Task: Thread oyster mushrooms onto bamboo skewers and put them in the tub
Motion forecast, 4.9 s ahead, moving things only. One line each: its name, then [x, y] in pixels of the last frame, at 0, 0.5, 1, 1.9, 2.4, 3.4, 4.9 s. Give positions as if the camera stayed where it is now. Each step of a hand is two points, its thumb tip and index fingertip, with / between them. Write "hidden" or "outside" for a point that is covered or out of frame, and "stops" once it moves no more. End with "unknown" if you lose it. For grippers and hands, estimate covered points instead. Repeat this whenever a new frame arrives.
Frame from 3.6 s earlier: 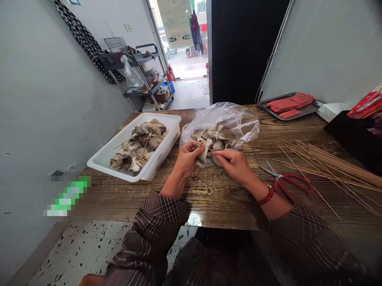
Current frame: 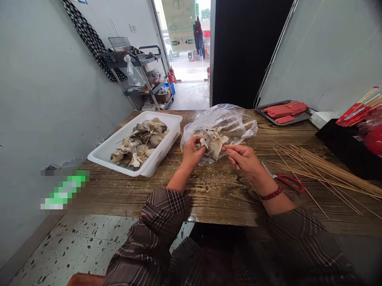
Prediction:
bamboo skewer: [226, 149] [223, 152] [218, 156] [220, 155] [219, 156] [219, 155] [240, 147]
pointed oyster mushroom: [215, 147] [213, 152] [209, 156] [210, 155] [210, 156] [211, 156] [231, 147]
fan-shaped oyster mushroom: [204, 142] [204, 135] [207, 137] [212, 137] [210, 136] [213, 142] [235, 133]
left hand: [205, 148]/[205, 142] [198, 139]/[197, 136] [202, 138]/[199, 139] [208, 140]/[205, 141] [206, 142]/[203, 142] [210, 142]/[209, 146] [199, 137]/[201, 138]
right hand: [225, 150]/[220, 150] [223, 153]/[217, 154] [218, 156]/[213, 157] [218, 155]/[214, 156] [217, 157]/[214, 158] [218, 156]/[216, 158] [239, 149]/[235, 147]

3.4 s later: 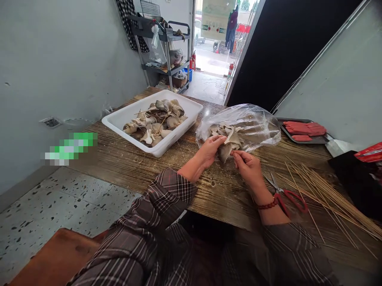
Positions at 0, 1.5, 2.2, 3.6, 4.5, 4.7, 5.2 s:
bamboo skewer: [234, 153] [257, 151] [250, 154] [242, 158] [239, 160] stops
pointed oyster mushroom: [226, 152] [248, 149] [241, 152] [233, 158] [230, 160] stops
fan-shaped oyster mushroom: [233, 138] [256, 136] [251, 139] [239, 143] [236, 144] stops
left hand: [230, 138]/[228, 141] [219, 130]/[219, 131] [223, 139]/[220, 139] [223, 137]/[221, 135] [226, 137]/[222, 137] [225, 137]/[220, 138] [224, 136]/[219, 137]
right hand: [233, 154]/[229, 156] [257, 153]/[251, 150] [251, 155]/[244, 154] [242, 160]/[236, 159] [240, 162]/[233, 160] stops

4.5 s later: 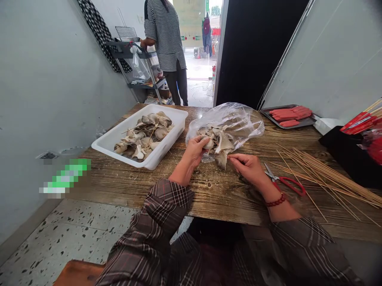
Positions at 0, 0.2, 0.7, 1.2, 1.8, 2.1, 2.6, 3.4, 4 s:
bamboo skewer: [230, 158] [229, 159] [229, 158] [229, 158] [228, 159] [228, 158] [227, 159] [242, 147] [238, 149]
pointed oyster mushroom: [221, 160] [220, 160] [220, 160] [220, 160] [220, 160] [219, 160] [219, 160] [234, 147] [230, 149]
fan-shaped oyster mushroom: [224, 143] [223, 144] [222, 143] [223, 144] [223, 145] [224, 144] [223, 145] [237, 135] [237, 136]
small oyster mushroom: [209, 144] [208, 144] [207, 144] [209, 146] [211, 149] [212, 147] [212, 148] [229, 133] [224, 135]
left hand: [212, 138]/[210, 139] [212, 139]/[208, 140] [211, 138]/[207, 140] [212, 140]/[207, 142] [217, 146]/[212, 147] [217, 140]/[217, 143] [221, 145]/[216, 147] [218, 150]/[219, 149] [212, 138]/[211, 140]
right hand: [230, 159]/[225, 159] [229, 160]/[224, 160] [229, 160]/[224, 160] [229, 160]/[224, 160] [227, 160]/[223, 162] [227, 159]/[224, 161] [226, 160]/[223, 164] [242, 148]/[238, 149] [239, 150]/[235, 153]

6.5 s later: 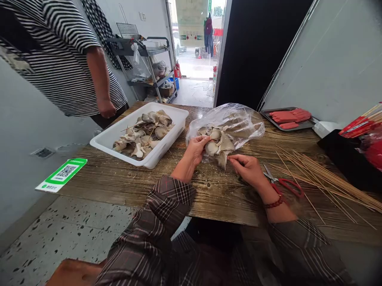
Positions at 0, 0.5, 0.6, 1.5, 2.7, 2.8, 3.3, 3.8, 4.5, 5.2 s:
round oyster mushroom: [215, 134] [215, 134] [215, 134] [216, 136] [216, 139] [216, 139] [218, 135] [214, 135] [217, 135] [226, 131]
left hand: [213, 136]/[210, 140] [214, 138]/[210, 137] [213, 137]/[210, 137] [213, 138]/[210, 139] [215, 144]/[210, 144] [216, 145]/[210, 144] [220, 137]/[217, 140] [217, 134]/[215, 138] [222, 137]/[218, 141] [218, 132]/[220, 140]
right hand: [230, 160]/[226, 161] [230, 160]/[226, 161] [230, 160]/[226, 161] [230, 160]/[226, 161] [228, 162]/[223, 162] [228, 162]/[224, 162] [228, 158]/[223, 158] [226, 160]/[221, 159] [226, 159]/[222, 161] [231, 152]/[228, 156]

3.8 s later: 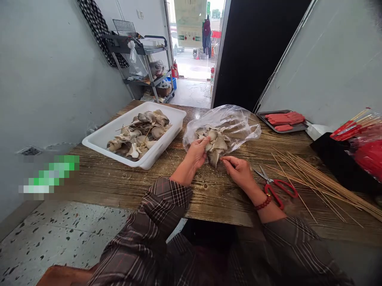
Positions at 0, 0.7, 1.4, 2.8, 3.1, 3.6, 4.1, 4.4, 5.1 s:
bamboo skewer: [223, 159] [223, 159] [229, 154] [239, 150] [237, 151] [230, 157] [227, 159] stops
pointed oyster mushroom: [214, 158] [215, 158] [221, 153] [232, 150] [229, 151] [222, 158] stops
fan-shaped oyster mushroom: [220, 145] [222, 146] [225, 142] [239, 140] [236, 141] [227, 146] stops
small oyster mushroom: hidden hidden hidden [229, 136] [224, 138] [214, 147] [211, 152] stops
round oyster mushroom: [212, 136] [215, 136] [223, 133] [237, 129] [233, 130] [220, 137] [217, 141] stops
slender oyster mushroom piece: hidden hidden hidden [215, 144] [210, 146] [206, 137] [208, 139] stops
left hand: [214, 135]/[213, 139] [219, 138]/[216, 142] [215, 133]/[218, 141] [212, 146]/[210, 149] [213, 141]/[210, 144] [209, 138]/[206, 138] stops
right hand: [223, 161]/[218, 160] [224, 160]/[220, 162] [229, 153]/[225, 157] [239, 150]/[236, 153] [237, 152]/[233, 155] [230, 159]/[226, 160] stops

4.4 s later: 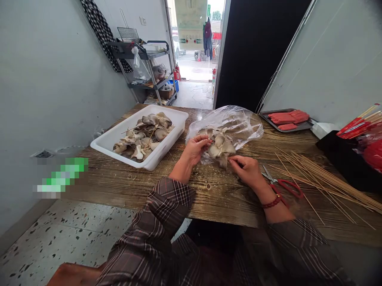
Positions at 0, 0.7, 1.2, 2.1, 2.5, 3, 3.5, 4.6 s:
bamboo skewer: [230, 159] [230, 159] [230, 159] [230, 159] [231, 159] [230, 159] [231, 158] [240, 152]
pointed oyster mushroom: [223, 160] [223, 161] [223, 161] [223, 161] [224, 161] [223, 161] [224, 160] [232, 152]
fan-shaped oyster mushroom: [227, 149] [228, 149] [227, 149] [227, 149] [228, 149] [227, 148] [228, 148] [239, 142]
small oyster mushroom: [214, 151] [215, 151] [214, 152] [214, 152] [215, 151] [215, 151] [216, 149] [229, 140]
round oyster mushroom: [219, 141] [219, 141] [219, 142] [219, 142] [219, 141] [220, 140] [222, 140] [234, 133]
slender oyster mushroom piece: [211, 139] [211, 138] [211, 139] [211, 139] [212, 138] [213, 137] [216, 137] [229, 129]
left hand: [211, 140]/[208, 138] [211, 140]/[208, 140] [212, 141]/[210, 141] [210, 143]/[209, 142] [211, 143]/[210, 142] [211, 142]/[211, 142] [216, 144]/[216, 143] [207, 143]/[209, 143]
right hand: [231, 161]/[226, 162] [231, 161]/[226, 162] [231, 161]/[226, 163] [231, 162]/[226, 163] [231, 161]/[227, 163] [231, 161]/[227, 163] [231, 160]/[228, 163] [240, 153]/[237, 156]

